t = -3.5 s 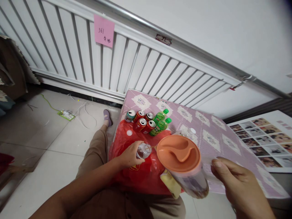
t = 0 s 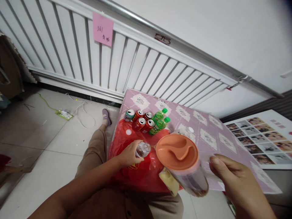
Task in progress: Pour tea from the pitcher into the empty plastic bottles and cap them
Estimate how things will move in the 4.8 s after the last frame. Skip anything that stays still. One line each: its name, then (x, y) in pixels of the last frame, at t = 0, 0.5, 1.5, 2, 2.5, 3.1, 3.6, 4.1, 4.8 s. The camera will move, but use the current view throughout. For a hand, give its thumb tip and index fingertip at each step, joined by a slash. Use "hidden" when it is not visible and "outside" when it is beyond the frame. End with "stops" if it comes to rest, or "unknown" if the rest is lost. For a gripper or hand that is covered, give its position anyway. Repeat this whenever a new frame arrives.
clear pitcher with orange lid: (182, 164) (183, 164) (181, 164) (175, 162) (173, 152) (172, 143) (170, 141) stops
left hand: (141, 159)/(143, 141) (142, 159)/(143, 141) (142, 159)/(143, 141) (142, 159)/(143, 141) (141, 159)/(142, 142) (141, 159)/(143, 142) (142, 159)/(142, 143) (142, 159)/(143, 142) (130, 133)/(132, 128)
right hand: (206, 157)/(210, 169) (207, 157)/(212, 170) (205, 156)/(210, 169) (199, 160)/(204, 174) unknown

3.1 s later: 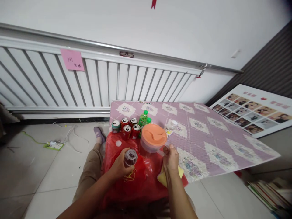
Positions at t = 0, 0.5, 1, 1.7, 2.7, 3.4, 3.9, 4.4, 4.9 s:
white bottle cap: (119, 143) (119, 143) (119, 143) (118, 142) (130, 182) (141, 151) (135, 152) stops
left hand: (131, 166)/(130, 149) (132, 166)/(130, 149) (132, 166)/(130, 149) (118, 143)/(119, 138) (127, 188)/(133, 173) (132, 167)/(129, 146) (132, 163)/(132, 148) stops

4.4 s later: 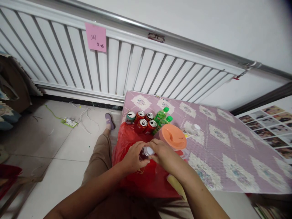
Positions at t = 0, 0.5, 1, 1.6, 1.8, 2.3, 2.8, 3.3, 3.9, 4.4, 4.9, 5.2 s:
yellow cloth: (177, 186) (177, 186) (177, 186) (177, 186) (177, 186) (177, 186) (177, 186) (177, 186) (177, 186) (177, 186) (190, 180) (210, 197)
right hand: (150, 156)/(146, 150) (149, 156)/(145, 146) (152, 155)/(142, 146) (149, 156)/(146, 149) (146, 155)/(150, 150) (147, 156)/(149, 141) (147, 156)/(153, 143) (150, 157)/(153, 144) (150, 158)/(151, 149) (172, 175)/(168, 171) (182, 178)/(184, 175) (203, 189)/(204, 189)

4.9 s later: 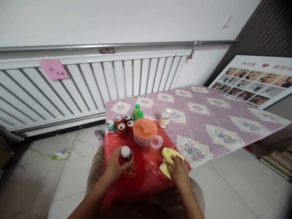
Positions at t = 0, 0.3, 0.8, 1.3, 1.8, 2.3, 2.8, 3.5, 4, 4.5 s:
yellow cloth: (171, 161) (182, 168) (121, 154) (129, 153) (138, 173) (128, 165) (135, 164) (137, 165) (139, 162) (130, 160)
left hand: (129, 161)/(126, 148) (129, 161)/(126, 147) (128, 154)/(126, 145) unknown
right hand: (169, 162)/(171, 158) (181, 164)/(184, 163) (127, 158)/(122, 147) (128, 148)/(127, 141) (137, 165)/(138, 157) (131, 161)/(136, 148) (135, 161)/(139, 149) (136, 161)/(142, 151) (138, 159)/(145, 149) (129, 159)/(136, 145)

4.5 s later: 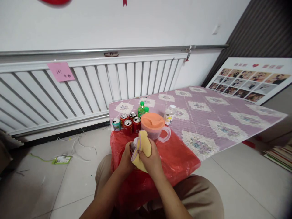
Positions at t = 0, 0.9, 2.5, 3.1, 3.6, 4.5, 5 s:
white bottle cap: (136, 141) hidden hidden (136, 141) hidden hidden (133, 134)
yellow cloth: (142, 151) (137, 144) (139, 148) (146, 156) (150, 157) (149, 161) (148, 163)
right hand: (141, 150)/(146, 138) (138, 143)/(138, 130) (137, 148)/(144, 134) (143, 152)/(146, 141) (147, 152)/(147, 142) unknown

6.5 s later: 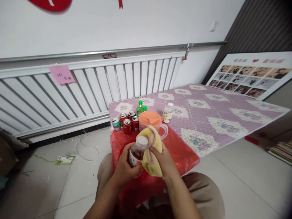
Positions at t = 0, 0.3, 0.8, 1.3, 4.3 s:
clear plastic bottle with pink and white label: (137, 153) (138, 160) (130, 150) (145, 157) (178, 111)
white bottle cap: (142, 141) (137, 139) (124, 133) (144, 141) (179, 103)
yellow cloth: (151, 150) (156, 157) (168, 162) (166, 158) (166, 158)
left hand: (140, 163)/(136, 144) (140, 166)/(135, 145) (132, 152)/(126, 139) (151, 161)/(145, 141) (122, 142)/(120, 142)
right hand: (148, 145)/(150, 136) (152, 149)/(151, 143) (166, 160)/(166, 148) (155, 173)/(152, 149) (178, 120)/(183, 118)

